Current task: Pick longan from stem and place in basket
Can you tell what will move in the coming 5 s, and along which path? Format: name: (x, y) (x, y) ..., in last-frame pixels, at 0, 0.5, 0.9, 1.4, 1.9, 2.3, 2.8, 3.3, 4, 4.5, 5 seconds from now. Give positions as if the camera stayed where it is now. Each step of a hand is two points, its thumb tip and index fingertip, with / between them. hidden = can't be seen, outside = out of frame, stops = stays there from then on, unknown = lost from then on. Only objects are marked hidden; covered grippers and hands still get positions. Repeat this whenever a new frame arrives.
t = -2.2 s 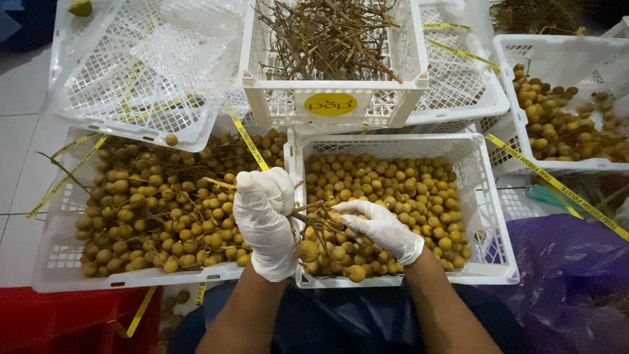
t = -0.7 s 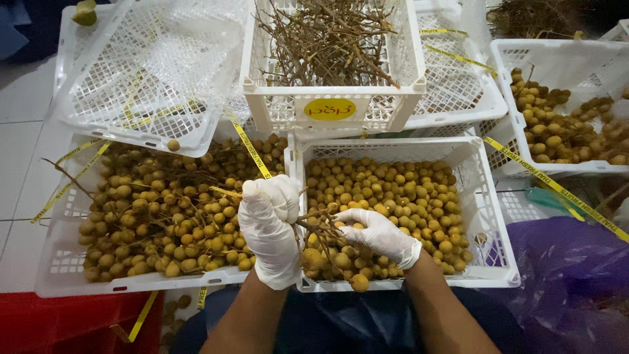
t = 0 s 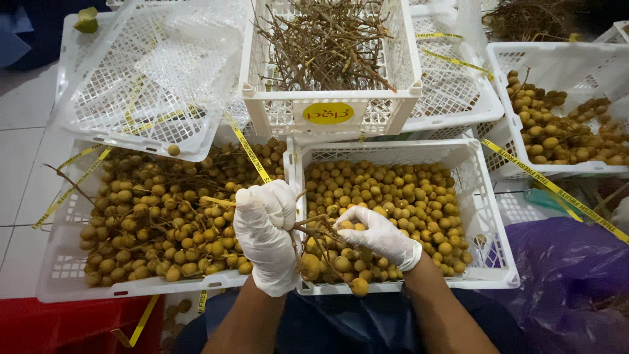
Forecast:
branched longan stem bunch: (311, 231) (304, 229) (297, 223) (295, 222) (283, 219) (295, 198) (307, 193) (308, 197) (305, 198) (290, 193) (294, 195)
left hand: (238, 193)/(282, 225) (216, 185)/(263, 219) (214, 178)/(258, 216) (193, 179)/(239, 211) (178, 182)/(226, 199) (230, 166)/(264, 157) (218, 172)/(257, 198) (221, 169)/(254, 204) (210, 167)/(249, 201) (186, 167)/(227, 195) (195, 168)/(234, 198)
right hand: (339, 234)/(339, 222) (366, 249)/(350, 238) (382, 188)/(372, 178) (337, 267)/(320, 219) (339, 276)/(327, 249) (346, 231)/(349, 206) (347, 213)/(359, 193) (350, 215)/(351, 208) (352, 226)/(349, 216) (367, 214)/(353, 195) (369, 201)/(357, 199)

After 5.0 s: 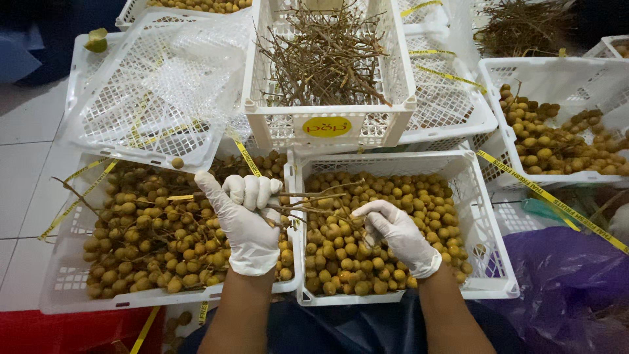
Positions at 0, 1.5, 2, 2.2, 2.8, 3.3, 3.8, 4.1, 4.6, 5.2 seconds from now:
branched longan stem bunch: (295, 205) (320, 218) (321, 216) (324, 217) (327, 214) (327, 216) (320, 215) (319, 215) hidden hidden
left hand: (200, 178)/(237, 208) (230, 176)/(262, 210) (225, 177)/(260, 209) (233, 177)/(267, 210) (245, 182)/(278, 213) (238, 181)/(275, 215) (224, 182)/(260, 214) (226, 185)/(264, 216) (262, 76)/(227, 104) (363, 192)/(353, 172)
right hand: (368, 211)/(357, 208) (346, 235)/(342, 231) (347, 237)/(335, 232) (349, 226)/(343, 222) (349, 222)/(349, 219) (351, 217)/(342, 197) (334, 241)/(326, 241) (350, 214)/(339, 202) (325, 227)/(319, 221) (365, 198)/(355, 191)

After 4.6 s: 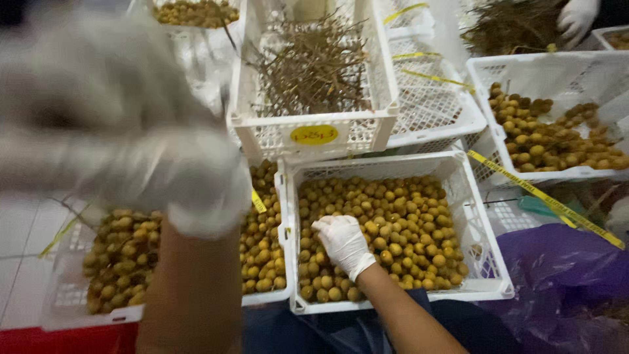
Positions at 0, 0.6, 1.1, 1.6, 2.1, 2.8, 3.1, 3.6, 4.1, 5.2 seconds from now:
large thick-stemmed longan cluster: hidden hidden hidden hidden (184, 230) (177, 229) (181, 227) (180, 230) (185, 233) (164, 227)
left hand: (202, 110)/(188, 131) (350, 199)/(341, 180) (338, 199)/(343, 200) (268, 159)/(269, 149) (209, 209)/(212, 205) (201, 219)/(201, 206) (214, 211)/(207, 206) (209, 217)/(207, 208) (208, 222)/(203, 211) (158, 242)/(148, 235)
right hand: (319, 235)/(314, 228) (354, 204)/(344, 198) (377, 195)/(366, 194) (372, 198)/(367, 189) (361, 201)/(358, 193) (353, 208)/(351, 200) (349, 210)/(347, 203) (349, 211)/(348, 205) (349, 209)/(348, 202) (353, 206)/(351, 200)

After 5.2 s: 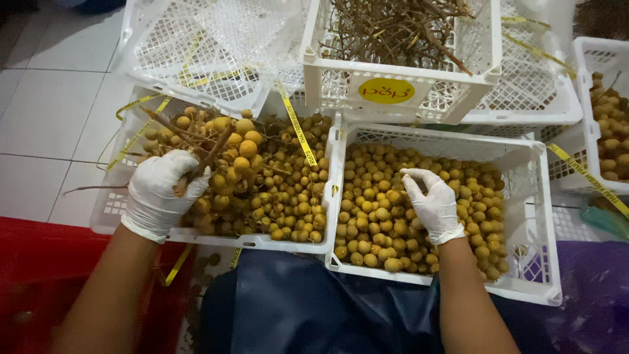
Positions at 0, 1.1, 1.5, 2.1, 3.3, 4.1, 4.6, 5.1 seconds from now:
large thick-stemmed longan cluster: (216, 157) (269, 158) (262, 160) (268, 161) (259, 174) stops
small longan sprig: hidden hidden hidden hidden (402, 101) (393, 205) (404, 196) (413, 199)
left hand: (207, 171)/(199, 161) (265, 149)/(259, 143) (257, 138)/(227, 118) (260, 136)/(243, 129) (206, 123)/(139, 118) (399, 196)/(402, 194) (397, 198)/(402, 192) (413, 211)/(417, 199)
right hand: (405, 179)/(404, 172) (402, 180)/(402, 173) (399, 182)/(398, 174) (352, 174)/(350, 167) (404, 70)/(402, 66) (395, 219)/(404, 189) (422, 205)/(421, 200) (423, 202)/(426, 191)

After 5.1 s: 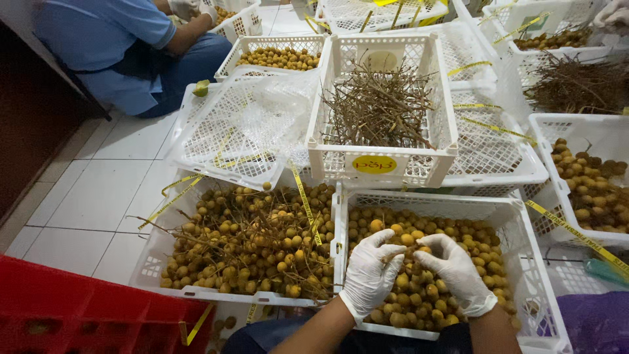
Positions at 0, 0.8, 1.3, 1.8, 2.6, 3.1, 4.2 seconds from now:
small longan sprig: (405, 250) (392, 252) stops
left hand: (400, 257)/(404, 246) (382, 238)/(387, 242) (383, 239)/(392, 240) (380, 238)/(391, 240) (387, 242)/(397, 244) (384, 240)/(397, 241) (383, 238)/(392, 233)
right hand: (418, 254)/(420, 244) (424, 253)/(424, 242) (425, 251)/(422, 242) (423, 250)/(413, 222) (417, 253)/(410, 244) (403, 264)/(399, 228) (410, 254)/(399, 235)

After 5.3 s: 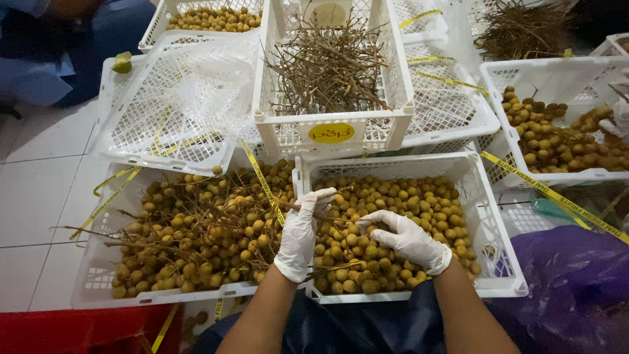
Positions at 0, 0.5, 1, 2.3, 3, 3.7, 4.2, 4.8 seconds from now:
small longan sprig: (322, 214) (323, 215) (322, 214) (325, 215) (347, 225) (334, 217) (340, 217) (343, 218)
left hand: (309, 196)/(318, 185) (313, 197)/(314, 188) (314, 195)/(335, 193) (315, 192)/(327, 192) (356, 211)/(355, 212) (326, 196)/(346, 209) (328, 199)/(346, 209) (355, 195)/(360, 205)
right hand: (370, 233)/(360, 220) (376, 224)/(359, 209) (380, 232)/(380, 224) (433, 213)/(409, 181) (361, 210)/(367, 198) (391, 200)/(386, 193) (366, 220)/(360, 215) (355, 223)/(359, 214)

